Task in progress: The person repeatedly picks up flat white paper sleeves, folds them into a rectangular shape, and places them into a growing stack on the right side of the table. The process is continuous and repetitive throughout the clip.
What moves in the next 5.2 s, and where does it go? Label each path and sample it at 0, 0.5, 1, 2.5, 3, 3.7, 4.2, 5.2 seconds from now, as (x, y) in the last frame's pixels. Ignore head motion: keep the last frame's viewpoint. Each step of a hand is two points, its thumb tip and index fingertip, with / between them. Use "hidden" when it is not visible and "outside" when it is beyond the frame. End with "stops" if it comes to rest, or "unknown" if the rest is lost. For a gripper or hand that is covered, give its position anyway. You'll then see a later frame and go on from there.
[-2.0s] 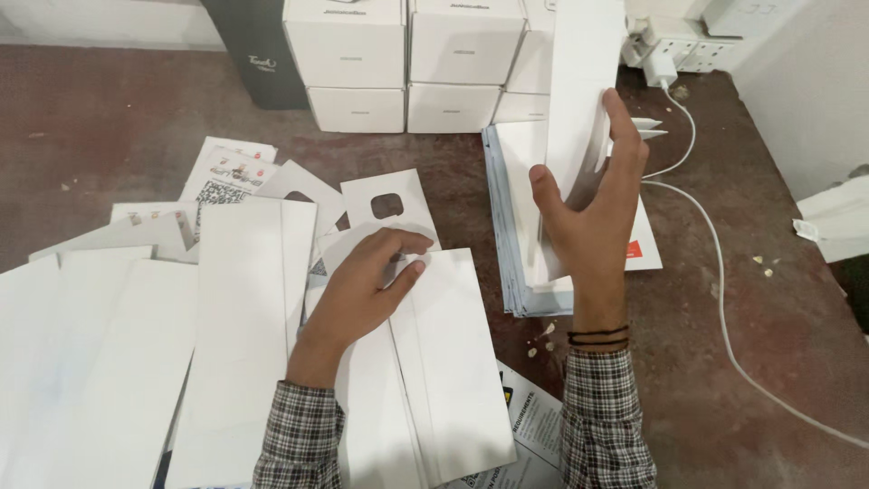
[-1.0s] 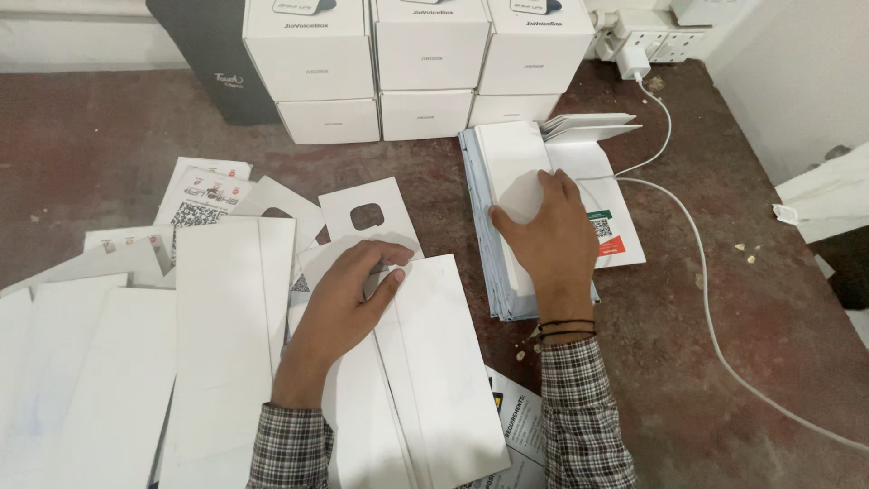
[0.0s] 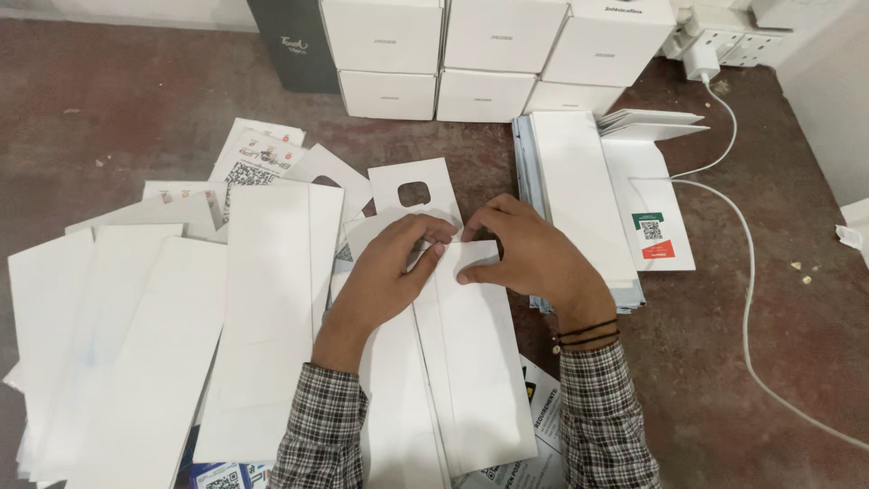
white paper sleeve: (485, 353) (468, 352) (466, 359) (317, 237) (324, 239) (323, 238) (360, 275) hidden
white paper sleeve: hidden hidden (417, 293) (467, 370) (460, 355) (499, 168) (352, 218) (359, 231)
left hand: (444, 247)/(450, 232) (438, 250)/(442, 229) (394, 213)/(403, 202) (260, 216)/(301, 175) (262, 219)/(299, 179) (269, 210)/(335, 170) (243, 203)/(323, 168) (332, 210)/(347, 161)
right hand: (461, 286)/(471, 243) (448, 271)/(467, 246) (454, 272)/(472, 241) (441, 326)/(437, 254) (444, 297)/(456, 236) (606, 140)/(616, 130) (409, 250)/(423, 225) (476, 199)/(468, 199)

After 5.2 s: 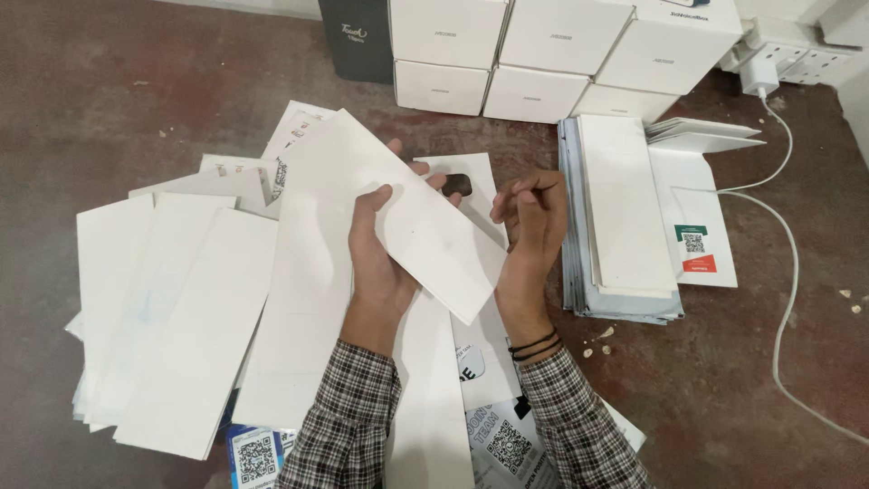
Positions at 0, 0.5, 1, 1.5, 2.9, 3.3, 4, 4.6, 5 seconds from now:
white paper sleeve: hidden hidden (453, 165) (515, 163) (627, 190) (618, 192) (622, 202) stops
white paper sleeve: (405, 215) (375, 172) (458, 165) hidden hidden hidden hidden hidden hidden
left hand: (385, 190)/(399, 146) (432, 202)/(437, 155) (475, 240)/(465, 175) (504, 274)/(456, 150) (467, 228)/(470, 198) (469, 229)/(473, 199) (472, 230)/(477, 198) (364, 190)/(352, 163) (360, 206)/(329, 172)
right hand: (524, 192)/(516, 192) (508, 190)/(500, 196) (482, 204)/(483, 179) (443, 239)/(535, 136) (588, 193)/(655, 158) (584, 199)/(640, 172) (576, 163)/(599, 144) (406, 263)/(417, 237) (404, 293)/(416, 253)

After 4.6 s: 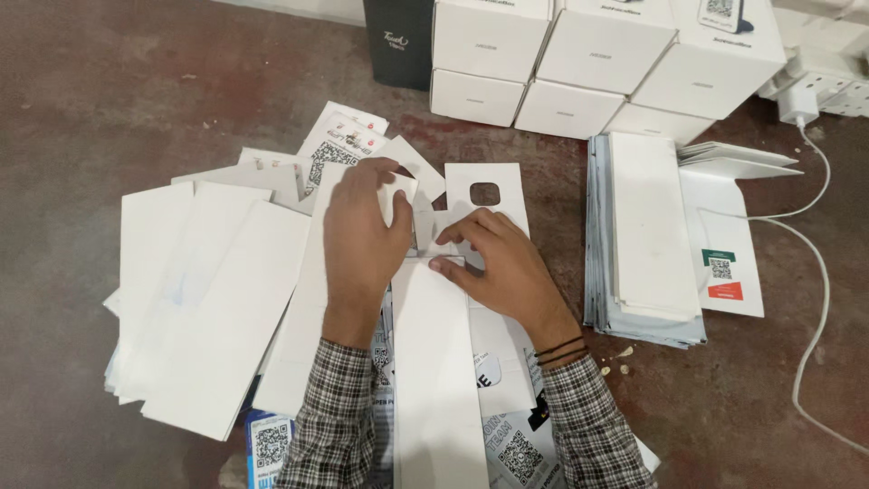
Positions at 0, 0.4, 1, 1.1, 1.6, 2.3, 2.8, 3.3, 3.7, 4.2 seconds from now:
white paper sleeve: (436, 374) (435, 369) (469, 262) (483, 250) (471, 187) (558, 139) (385, 211) (424, 210) (410, 174) (470, 171)
white paper sleeve: hidden hidden (454, 339) (455, 345) (450, 289) (401, 219) (381, 217) (413, 200) (437, 187) (468, 170)
left hand: (401, 194)/(393, 167) (395, 208)/(368, 174) (460, 213)/(466, 221) (468, 239)/(473, 246) (461, 205)/(448, 183) (366, 168)/(400, 155) (347, 170)/(396, 150) (420, 191)/(442, 146) (475, 215)/(445, 142) (500, 235)/(489, 167)
right hand: (436, 268)/(448, 243) (432, 297)/(445, 259) (529, 192)/(539, 185) (551, 186)/(563, 180) (471, 218)/(492, 178) (553, 192)/(578, 151) (432, 257)/(420, 213) (551, 214)/(532, 209) (570, 191)/(549, 199) (552, 195)/(535, 203)

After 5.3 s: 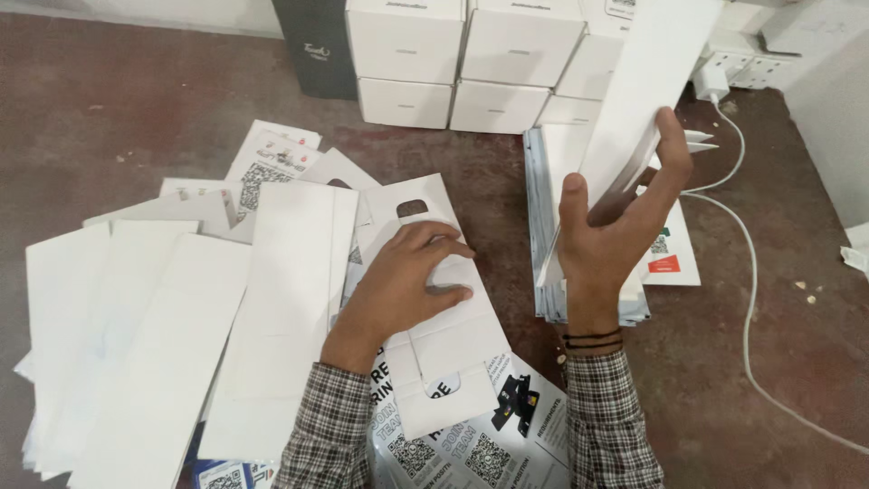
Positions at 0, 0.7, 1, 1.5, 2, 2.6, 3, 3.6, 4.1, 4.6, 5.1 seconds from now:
white paper sleeve: (638, 115) (584, 198) (582, 200) (593, 209) stops
white paper sleeve: (278, 319) (278, 319) (278, 319) (278, 319) (285, 314) (303, 294) (370, 256) (447, 205) (435, 206) stops
white paper sleeve: hidden hidden hidden hidden hidden hidden (210, 349) (210, 349) (252, 314) (257, 300) (271, 298)
left hand: (467, 296)/(471, 254) (466, 284)/(468, 247) (466, 285)/(468, 249) (464, 266)/(461, 244) (361, 240)/(312, 192) (351, 234)/(317, 179) (396, 201)/(331, 135) (292, 232)/(253, 204) (349, 258)/(270, 207) (357, 254)/(286, 182) (364, 259)/(294, 189)
right hand: (567, 171)/(660, 127) (553, 202)/(610, 173) (555, 205)/(603, 175) (492, 185)/(494, 173) (401, 233)/(403, 225) (404, 233)/(404, 230) (406, 250)/(383, 211) (474, 203)/(413, 190) (454, 206)/(402, 198) stops

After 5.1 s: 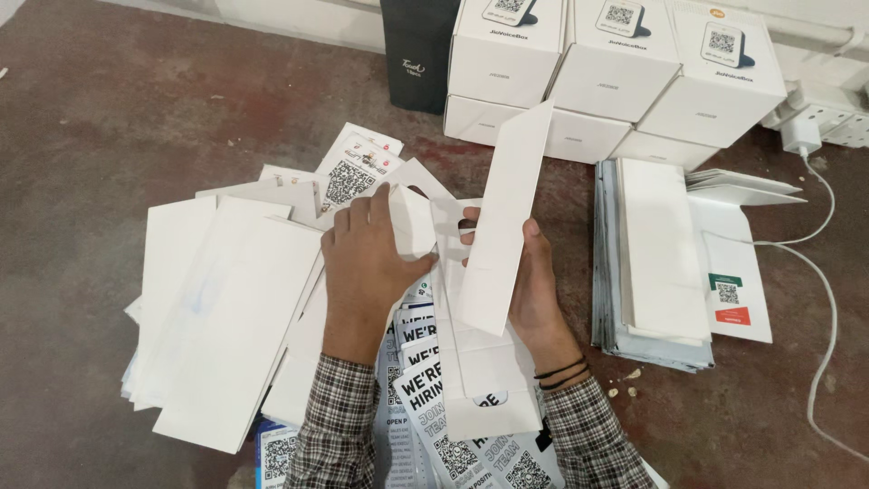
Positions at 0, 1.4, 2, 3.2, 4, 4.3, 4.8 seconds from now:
white paper sleeve: (505, 217) (501, 216) (515, 213) (397, 241) (492, 202) hidden hidden
white paper sleeve: (387, 272) (372, 276) (402, 169) (389, 239) (485, 202) (543, 216) (528, 208)
left hand: (431, 260)/(381, 187) (395, 207)/(384, 197) (380, 157)/(363, 164) (349, 194)/(371, 145) (502, 235)/(471, 162) (519, 270)/(501, 189) (511, 261)/(483, 182)
right hand: (532, 219)/(481, 205) (528, 219)/(480, 204) (547, 220)/(485, 205) (463, 248)/(467, 214) (559, 217)/(545, 214) (551, 257)/(556, 199) (478, 285)/(509, 202)

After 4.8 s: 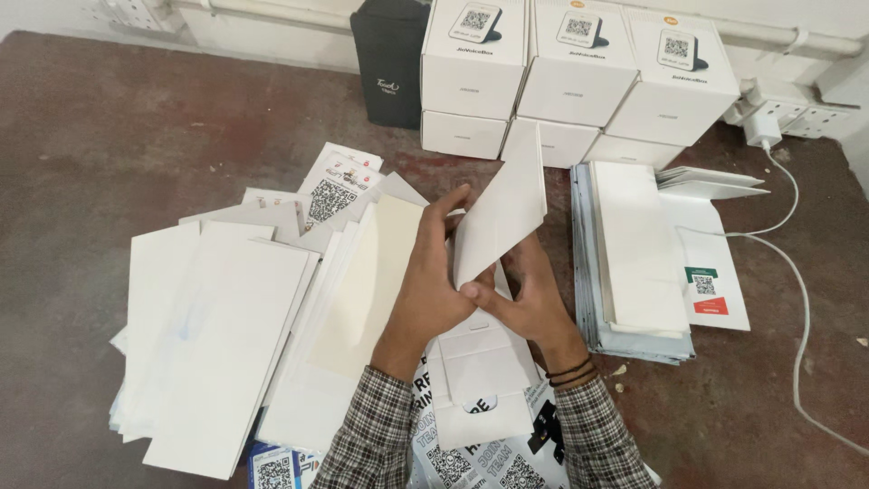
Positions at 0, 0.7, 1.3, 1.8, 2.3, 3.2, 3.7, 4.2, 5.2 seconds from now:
white paper sleeve: (501, 211) (657, 175) (629, 231) (637, 232) (646, 240) stops
cream paper sleeve: (365, 288) (365, 288) (365, 288) (365, 288) (365, 288) (357, 265) (422, 230) (480, 215) (473, 215)
white paper sleeve: hidden hidden hidden hidden hidden hidden (305, 331) (361, 290) (395, 244)
left hand: (492, 263)/(461, 188) (504, 278)/(500, 240) (506, 281)/(510, 259) (504, 280)/(508, 260) (504, 274)/(509, 254) (419, 243)/(368, 176) (426, 203)/(375, 135) (416, 241)/(382, 204) (421, 211)/(373, 150)
right hand: (461, 288)/(487, 205) (627, 213)/(666, 146) (595, 234)/(641, 211) (606, 232)/(650, 215) (572, 204)/(584, 195) (437, 264)/(435, 244) (458, 260)/(433, 222) (498, 231)/(472, 195) (491, 224)/(464, 201)

